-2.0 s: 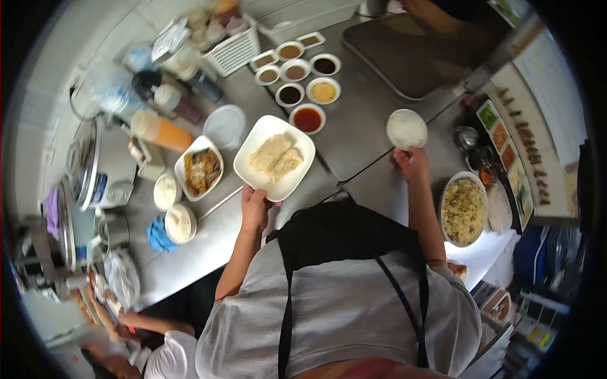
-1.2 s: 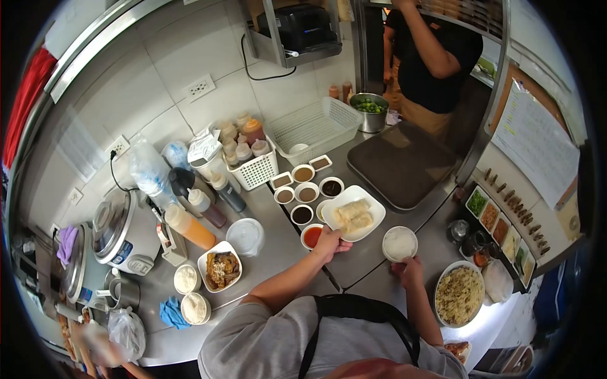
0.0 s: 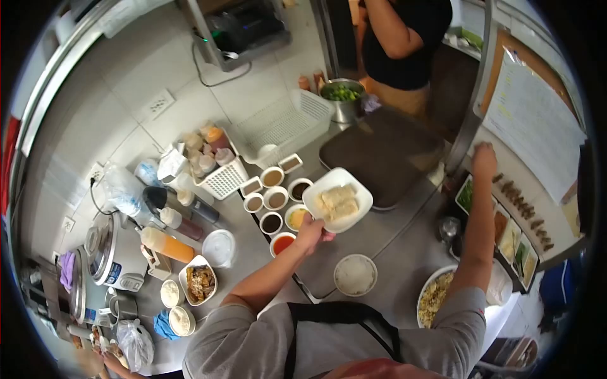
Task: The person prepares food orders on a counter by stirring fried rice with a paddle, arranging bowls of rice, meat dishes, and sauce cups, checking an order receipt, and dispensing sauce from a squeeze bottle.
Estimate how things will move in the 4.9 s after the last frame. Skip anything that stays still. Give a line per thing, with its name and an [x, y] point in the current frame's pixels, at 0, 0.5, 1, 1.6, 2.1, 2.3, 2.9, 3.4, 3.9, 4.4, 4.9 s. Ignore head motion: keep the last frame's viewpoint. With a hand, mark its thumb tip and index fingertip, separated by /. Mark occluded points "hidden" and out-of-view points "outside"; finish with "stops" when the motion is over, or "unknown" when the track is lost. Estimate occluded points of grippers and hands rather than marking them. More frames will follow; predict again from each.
white square dish of spring rolls: [338, 200] [366, 177] [394, 156] stops
wooden clothespin: hidden [389, 166] [415, 145] stops
left hand: [324, 221]/[324, 212] [358, 195]/[361, 191] [390, 167]/[390, 167] [209, 237]/[209, 226] [148, 335]/[145, 327] [143, 333]/[140, 326] [131, 317]/[130, 310] [132, 310]/[133, 304] [148, 297]/[148, 291] [155, 284]/[155, 276] [142, 319]/[141, 313]
right hand: [476, 146]/[480, 147] [401, 158]/[403, 157] [412, 201]/[411, 203] [407, 210]/[404, 210] [408, 208]/[405, 207] [411, 210]/[409, 209] [391, 279]/[389, 280] [424, 317]/[425, 317] [431, 317]/[425, 315] [366, 331]/[359, 327] [312, 331]/[311, 327]

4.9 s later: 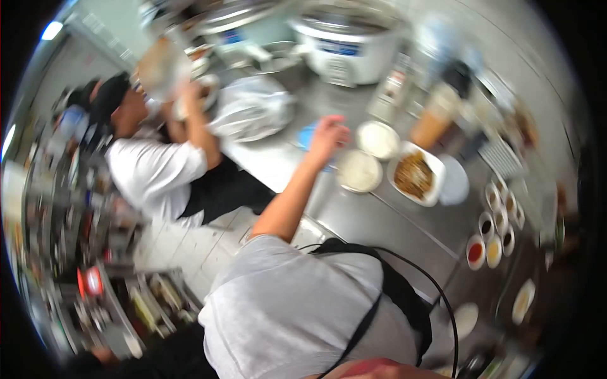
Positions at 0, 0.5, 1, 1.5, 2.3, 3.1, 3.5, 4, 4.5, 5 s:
small bowl of white rice: [377, 139] [377, 139] [377, 139] [380, 140] [462, 190] [492, 291] stops
white square dish of braised meat: [415, 174] [415, 174] [415, 174] [419, 176] [486, 304] [481, 327] stops
left hand: [340, 127]/[342, 120] [292, 131]/[294, 125] [353, 135]/[355, 135] [361, 137]/[368, 139] [446, 187]/[451, 180] [486, 290]/[486, 287] [481, 283]/[476, 279] [481, 282]/[478, 282] [478, 299]/[464, 300] [464, 314]/[463, 311]
right hand: [407, 309]/[407, 305] [402, 294]/[403, 294] [428, 206]/[428, 209] [426, 204]/[424, 204] [472, 332]/[479, 327] [465, 344]/[463, 340] unknown

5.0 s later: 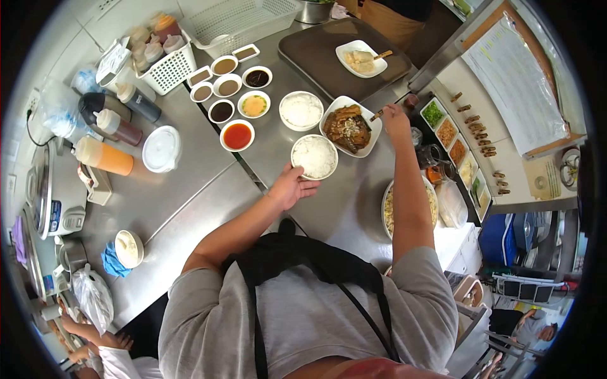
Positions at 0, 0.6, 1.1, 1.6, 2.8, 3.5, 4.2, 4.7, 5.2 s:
small bowl of white rice: [314, 157] [285, 145] stops
small bowl of white rice: [128, 249] [128, 249] [128, 249] [149, 234] [326, 168] stops
white rice paddle: hidden hidden hidden hidden hidden [56, 248] [57, 264] [43, 244] [338, 205]
left hand: [303, 168]/[305, 164] [243, 157]/[258, 160] [99, 256]/[101, 248] [124, 241]/[135, 227] [274, 183]/[269, 173] [56, 247]/[51, 251] [59, 269]/[62, 271] [55, 285]/[50, 272] [271, 246]/[283, 230]
right hand: [387, 109]/[391, 105] [316, 141]/[318, 151] [159, 252]/[160, 243] [159, 250]/[166, 223] [367, 234]/[358, 227] [206, 229]/[205, 227] [169, 245]/[173, 239] [164, 252]/[169, 245] [316, 219]/[315, 211]

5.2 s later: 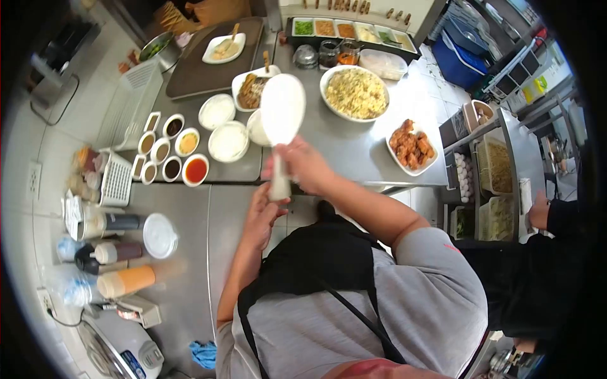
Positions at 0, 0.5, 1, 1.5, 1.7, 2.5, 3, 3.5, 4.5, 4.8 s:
white rice paddle: [282, 123] [352, 93] [359, 84] [366, 87] [370, 81] [351, 86] [339, 90] [363, 97] [370, 93] [365, 85]
left hand: [274, 200]/[273, 183] [327, 91]/[323, 97] [332, 115]/[327, 116] [332, 115]/[328, 116] [332, 116]/[327, 117] [331, 118]/[325, 116] [331, 115]/[327, 115] [327, 106]/[330, 115] [335, 121]/[330, 121] [336, 124]/[331, 119]
right hand: [278, 146]/[274, 144] [375, 112]/[360, 95] [386, 105]/[372, 89] [389, 108]/[378, 92] [391, 102]/[381, 86] [365, 78]/[355, 74] [358, 94]/[344, 88] [392, 109]/[376, 97] [396, 111]/[384, 97] [388, 101]/[379, 90]

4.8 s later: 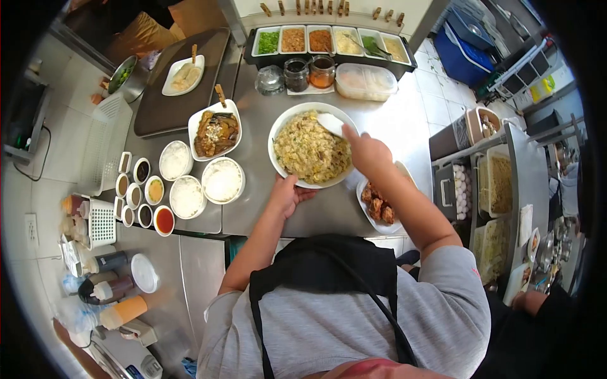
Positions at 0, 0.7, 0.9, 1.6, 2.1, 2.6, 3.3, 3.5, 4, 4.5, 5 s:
large bowl of fried rice: [313, 145] [234, 100] [162, 89] [145, 98] stops
white rice paddle: [333, 125] [287, 54] [272, 50] [270, 84] [193, 139] [109, 252] hidden hidden hidden hidden hidden
left hand: [297, 176]/[294, 165] [221, 138]/[235, 130] [160, 124]/[172, 115] [149, 109]/[155, 108] [148, 136]/[141, 123] [168, 281]/[161, 269] outside outside outside unknown
right hand: [361, 147]/[351, 129] [313, 87]/[298, 58] [290, 75]/[274, 56] [278, 104]/[272, 95] [213, 149]/[206, 146] [135, 275]/[120, 258] [202, 275]/[190, 254] [218, 267]/[210, 246] [206, 273]/[195, 255] [245, 196]/[242, 191] [300, 168]/[297, 148]

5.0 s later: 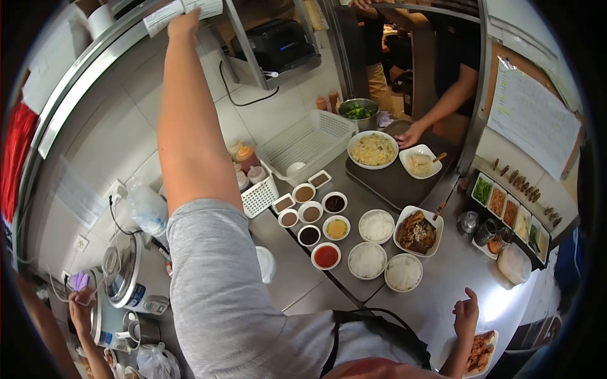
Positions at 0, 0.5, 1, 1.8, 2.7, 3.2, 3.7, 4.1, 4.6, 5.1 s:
white square dish of fried chicken: [480, 353] [480, 353] [480, 353] [480, 353] [480, 353] [480, 353] [480, 353] [480, 353] [453, 308] [452, 288]
paper order receipt: [202, 8] [259, 185] [301, 300] [301, 300] [285, 251] [253, 19] hidden hidden hidden hidden
paper order receipt: [163, 17] [163, 17] [163, 17] [163, 17] [163, 17] [163, 17] [154, 41] [230, 118] [308, 197] [281, 224]
left hand: [200, 5]/[195, 10] [256, 206]/[256, 199] [300, 312]/[299, 309] [300, 318]/[296, 303] [271, 268]/[274, 256] [229, 17]/[227, 10] [178, 27]/[155, 43] [187, 82]/[182, 82] [303, 206]/[303, 204] [278, 237]/[279, 231]
right hand: [460, 304]/[467, 290] [431, 284]/[436, 270] [321, 311]/[314, 307] [339, 302]/[335, 300] [435, 308]/[435, 306] [435, 305]/[436, 304] [432, 296]/[432, 295] [449, 274]/[451, 268] [467, 320]/[464, 319] [473, 302]/[469, 300]

